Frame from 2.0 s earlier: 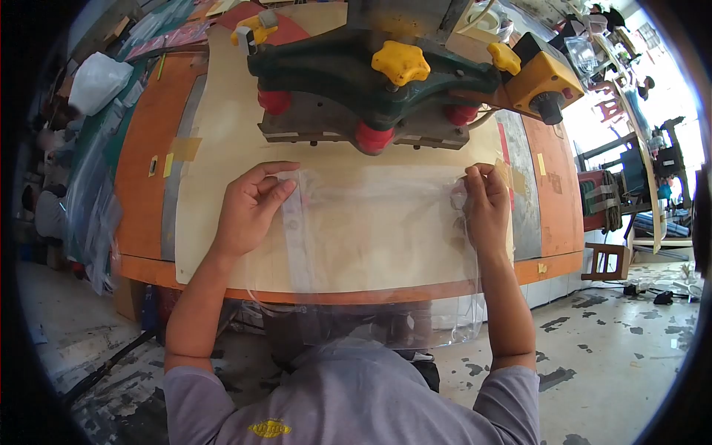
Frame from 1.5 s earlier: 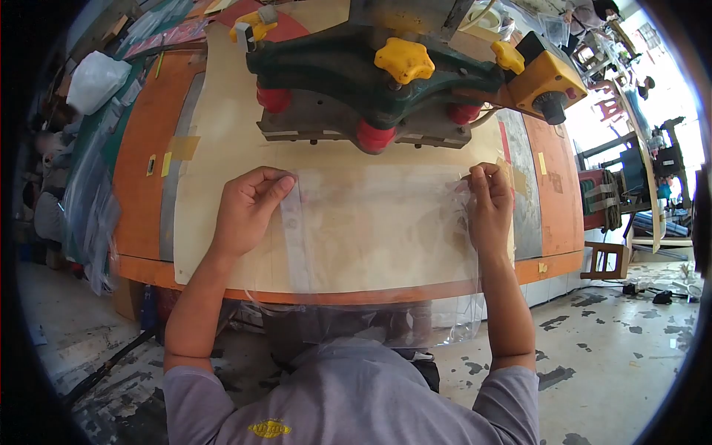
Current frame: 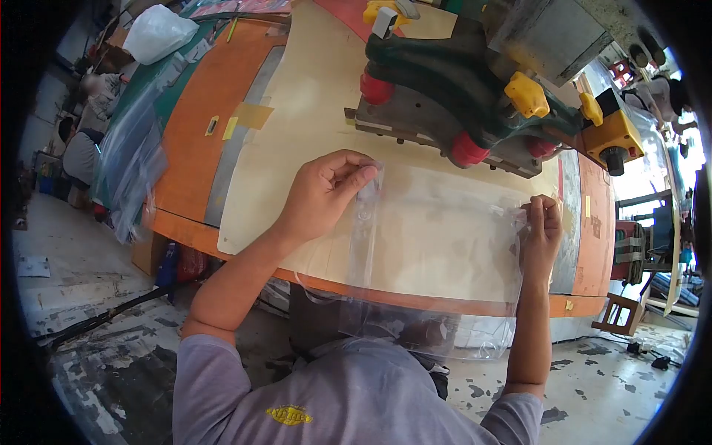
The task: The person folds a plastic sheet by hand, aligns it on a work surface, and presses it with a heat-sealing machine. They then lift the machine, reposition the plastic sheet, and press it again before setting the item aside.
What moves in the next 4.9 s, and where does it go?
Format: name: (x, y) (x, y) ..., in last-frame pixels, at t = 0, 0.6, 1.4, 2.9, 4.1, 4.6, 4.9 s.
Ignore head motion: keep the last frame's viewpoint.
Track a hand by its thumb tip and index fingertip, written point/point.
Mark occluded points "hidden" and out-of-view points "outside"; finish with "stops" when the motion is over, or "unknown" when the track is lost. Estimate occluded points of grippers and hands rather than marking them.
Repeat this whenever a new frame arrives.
clear plastic bag: (436, 263) (434, 259) (433, 259) (432, 258) (437, 239) (439, 235) (432, 237)
left hand: (369, 172)/(372, 170) (377, 179)/(377, 179) (375, 176)/(367, 191) (366, 165)/(357, 166) (359, 153)/(359, 144) stops
right hand: (536, 200)/(531, 199) (537, 201)/(530, 201) (538, 201)/(531, 204) (512, 199)/(515, 200) (516, 191)/(513, 181) stops

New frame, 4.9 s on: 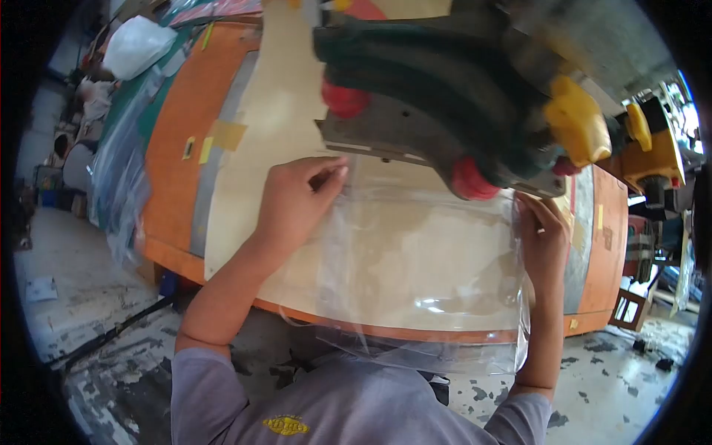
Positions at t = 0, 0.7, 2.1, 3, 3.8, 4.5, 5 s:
left hand: (340, 171)/(339, 159) (343, 168)/(341, 159) (325, 245)/(330, 214) unknown
right hand: (526, 207)/(522, 194) (525, 205)/(522, 194) (527, 266)/(527, 244) (527, 263)/(526, 243) (528, 263)/(526, 243) (527, 262)/(529, 238) (519, 218)/(518, 198)

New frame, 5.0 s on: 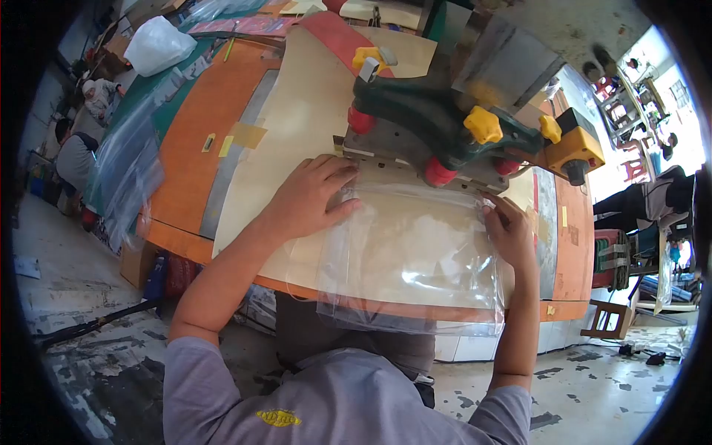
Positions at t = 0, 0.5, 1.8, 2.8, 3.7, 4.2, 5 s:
clear plastic bag: (414, 250) (411, 247) (406, 273) (419, 272) (415, 273) (422, 279) (443, 291)
left hand: (353, 203)/(356, 171) (350, 190)/(354, 170) (350, 195)/(351, 216) (353, 193)/(359, 181) (348, 178)/(353, 178) (350, 201)/(353, 181) (379, 301)/(417, 276)
right hand: (487, 210)/(486, 195) (488, 212)/(493, 190) (510, 230)/(513, 236) (518, 241)/(521, 241) (514, 230)/(508, 231) (509, 228)/(508, 232) (518, 212)/(513, 219)

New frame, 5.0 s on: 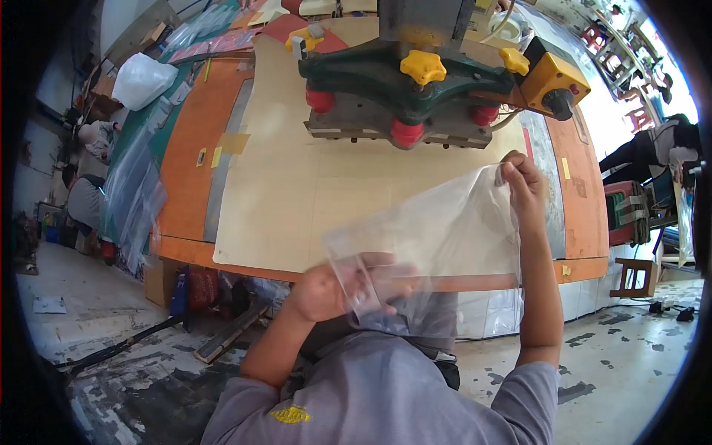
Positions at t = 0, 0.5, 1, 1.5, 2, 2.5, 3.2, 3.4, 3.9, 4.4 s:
clear plastic bag: (432, 258) (427, 278) (417, 280) (402, 294) (372, 334) (375, 337) (415, 337) (437, 311) (437, 287) (447, 268)
left hand: (358, 273)/(400, 245) (445, 222)/(481, 213) (393, 265)/(438, 229) (398, 289)/(439, 263) (396, 328)/(443, 287) (394, 346)/(443, 286) (401, 354)/(450, 307) (356, 306)/(425, 288) (326, 313)/(381, 242) (281, 324)/(367, 287)
right hand: (504, 165)/(501, 174) (489, 239)/(471, 205) (478, 231)/(473, 215) (487, 269)/(488, 263) (425, 321)/(436, 270) (425, 333)/(435, 285) (476, 319)/(482, 291) (511, 294)/(517, 275) (497, 306)/(508, 281) (545, 249)/(532, 231)

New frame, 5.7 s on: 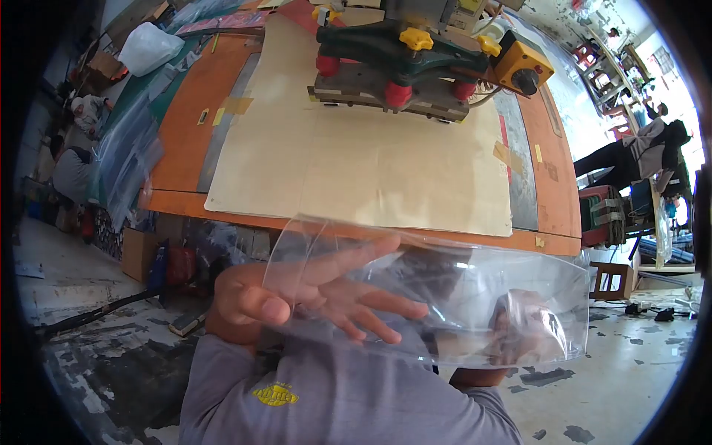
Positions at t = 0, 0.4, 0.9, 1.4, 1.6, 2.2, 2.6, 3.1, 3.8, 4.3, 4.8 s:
clear plastic bag: (428, 298) (424, 245) (394, 293) (369, 293) (366, 291) (354, 295) (357, 286) (367, 283) (394, 255) (395, 246) (440, 246)
left hand: (291, 297)/(395, 238) (340, 243)/(387, 201) (344, 310)/(393, 278) (407, 301)/(435, 242) (386, 302)/(420, 238) (400, 302)/(427, 241) (374, 266)/(422, 254) (370, 289)/(407, 269) (335, 282)/(366, 220) (318, 213)/(358, 220) (343, 221)/(376, 219)
right hand: (506, 305)/(515, 306) (465, 273)/(474, 257) (453, 278)/(457, 259) (432, 287)/(432, 271) (436, 290)/(434, 275) (418, 293)/(416, 273) (425, 277)/(418, 270) (443, 265)/(429, 273) (464, 252)/(453, 249) (486, 244)/(485, 221) (509, 254)/(517, 235)

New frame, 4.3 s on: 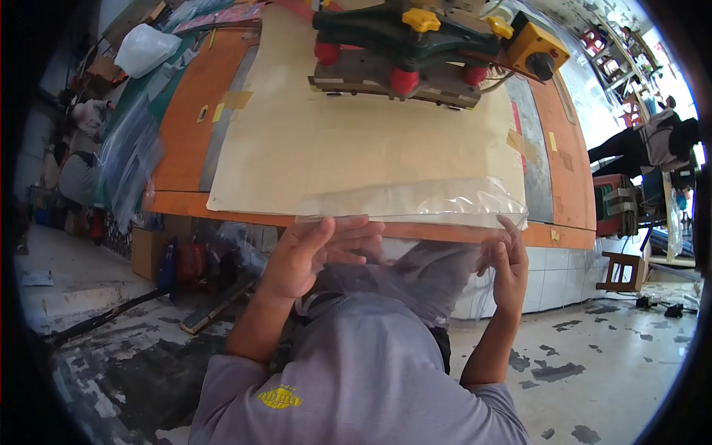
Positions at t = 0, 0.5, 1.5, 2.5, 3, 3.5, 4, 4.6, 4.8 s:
clear plastic bag: (406, 239) (452, 239) (481, 249) (487, 297) (487, 297) hidden hidden hidden hidden
clear plastic sheet: hidden hidden hidden (128, 161) (123, 159) (246, 183) (281, 215) (241, 262) (254, 309)
left hand: (321, 212)/(364, 217) (346, 222)/(383, 218) (373, 258)/(398, 223) (144, 166)/(140, 168) (88, 152)/(92, 151) (376, 312)/(377, 291) (207, 225)/(195, 228) (122, 311)/(164, 346) (122, 385)/(159, 411)
right hand: (501, 240)/(499, 215) (524, 250)/(532, 229) (551, 272)/(551, 261) (512, 277)/(516, 268) (497, 276)/(497, 277) (365, 241)/(362, 217) (395, 263)/(393, 247) (352, 289)/(365, 241) (326, 273)/(345, 238)

